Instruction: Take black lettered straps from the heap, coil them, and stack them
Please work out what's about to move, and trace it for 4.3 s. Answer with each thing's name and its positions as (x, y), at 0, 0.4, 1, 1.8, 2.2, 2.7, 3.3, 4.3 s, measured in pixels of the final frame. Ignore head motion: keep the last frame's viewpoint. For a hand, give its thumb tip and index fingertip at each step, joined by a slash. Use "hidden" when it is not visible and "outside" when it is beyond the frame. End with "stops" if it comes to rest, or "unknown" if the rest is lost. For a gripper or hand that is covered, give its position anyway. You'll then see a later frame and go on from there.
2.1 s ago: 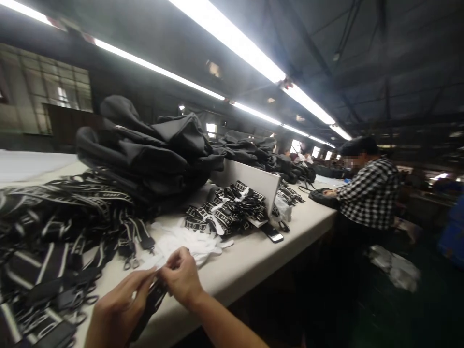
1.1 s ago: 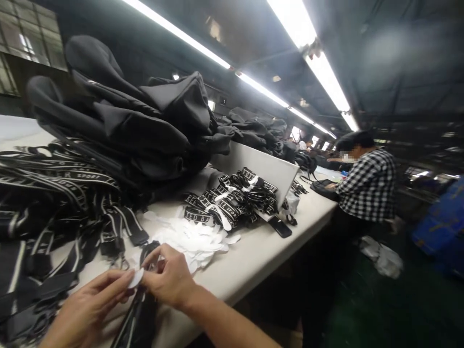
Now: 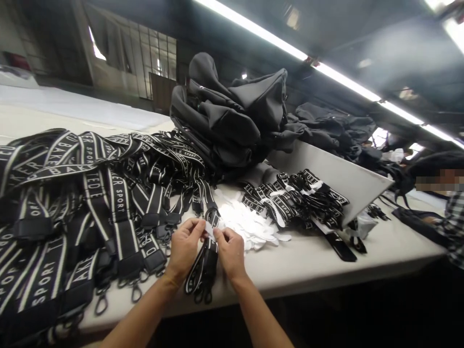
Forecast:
black lettered strap: (206, 259) (217, 243) (302, 181) hidden hidden hidden hidden hidden
black lettered strap: hidden hidden hidden (179, 154) (303, 62) hidden (278, 244) (173, 273)
left hand: (206, 221)/(204, 228) (205, 220)/(201, 220) (214, 227)/(213, 235) (204, 227)/(206, 237) (210, 231)/(211, 232) unknown
right hand: (216, 228)/(220, 244) (222, 230)/(214, 230) (314, 185)/(310, 183) (192, 152)/(191, 155) outside unknown

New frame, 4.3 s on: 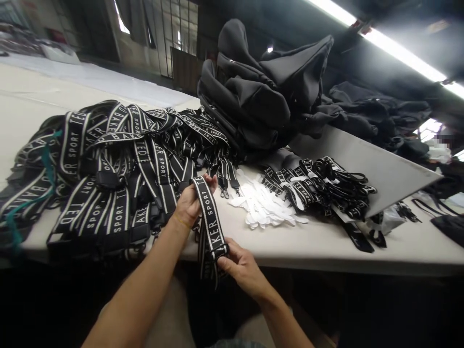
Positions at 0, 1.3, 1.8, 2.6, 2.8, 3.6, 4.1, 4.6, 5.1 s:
black lettered strap: (210, 227) (264, 234) (316, 263) (268, 261) (266, 251) (277, 227) (289, 252) (238, 194) (233, 192)
left hand: (205, 181)/(204, 175) (227, 208)/(239, 199) (268, 249)/(281, 222) (280, 221)/(275, 219) (275, 223)/(271, 220) (279, 234)/(276, 221) (297, 260)/(300, 257) (245, 200)/(240, 194) (236, 193)/(234, 189)
right hand: (219, 262)/(210, 251) (299, 288)/(289, 247) (341, 246)/(328, 224) (285, 243)/(268, 230) (267, 254)/(264, 228) (278, 232)/(277, 221) (311, 222)/(303, 216) (270, 186)/(266, 187) (262, 185)/(259, 190)

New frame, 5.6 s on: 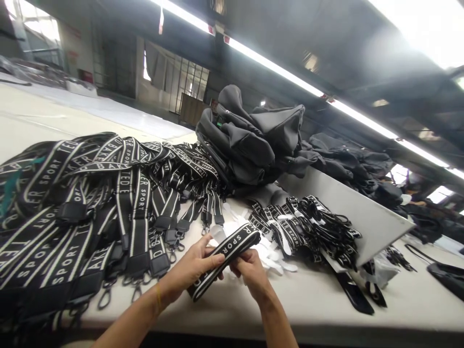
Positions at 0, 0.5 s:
left hand: (228, 254)/(228, 241) (225, 262)/(233, 258)
right hand: (230, 251)/(235, 270) (228, 265)/(226, 265)

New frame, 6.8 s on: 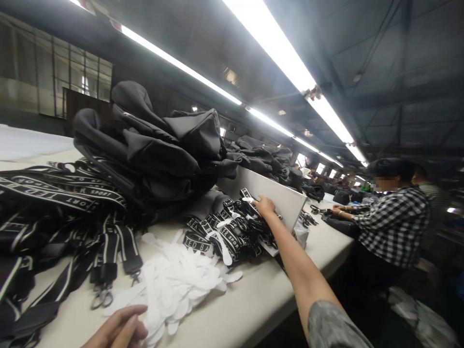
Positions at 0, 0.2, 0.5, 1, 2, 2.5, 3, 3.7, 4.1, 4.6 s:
black lettered strap: (251, 202) (248, 202) (241, 199) (252, 204) stops
black lettered strap: hidden hidden hidden (119, 233) (112, 83) hidden hidden outside outside outside
right hand: (254, 198)/(255, 194) (250, 205)/(246, 202) (226, 206)/(223, 205) (115, 227)/(130, 221) (179, 73)/(166, 56) unknown

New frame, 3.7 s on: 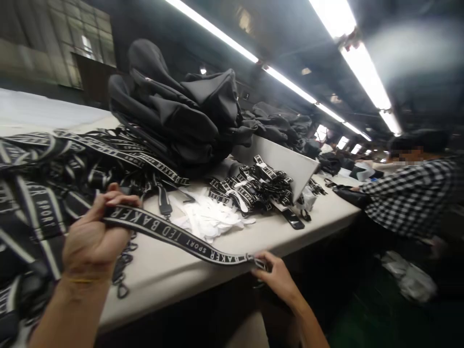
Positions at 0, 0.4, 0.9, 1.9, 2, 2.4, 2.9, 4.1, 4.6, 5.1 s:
black lettered strap: (178, 238) (193, 255) (254, 230) (224, 204) (224, 204) (227, 207) (226, 225) hidden (209, 263) (215, 263)
left hand: (108, 195)/(114, 186) (193, 218)/(204, 212) (211, 224)/(208, 234) (220, 229)/(227, 226) (220, 229)/(227, 229) (226, 240)/(235, 228) (228, 234)/(231, 243) unknown
right hand: (256, 273)/(253, 263) (198, 339)/(191, 285) (267, 243)/(249, 260) (221, 152)/(208, 145) (222, 153)/(209, 147) (228, 145)/(222, 139) (241, 173)/(230, 170) unknown

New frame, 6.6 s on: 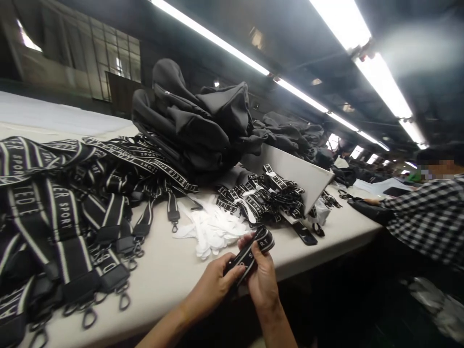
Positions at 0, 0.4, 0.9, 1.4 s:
black lettered strap: (249, 256) (181, 214) (178, 212) (206, 226)
left hand: (246, 266)/(243, 271) (183, 217)/(182, 215) (179, 210)/(181, 209) (205, 227)/(208, 227)
right hand: (253, 242)/(252, 236) (224, 219)/(224, 215) (219, 221)/(222, 219) (227, 213)/(225, 221)

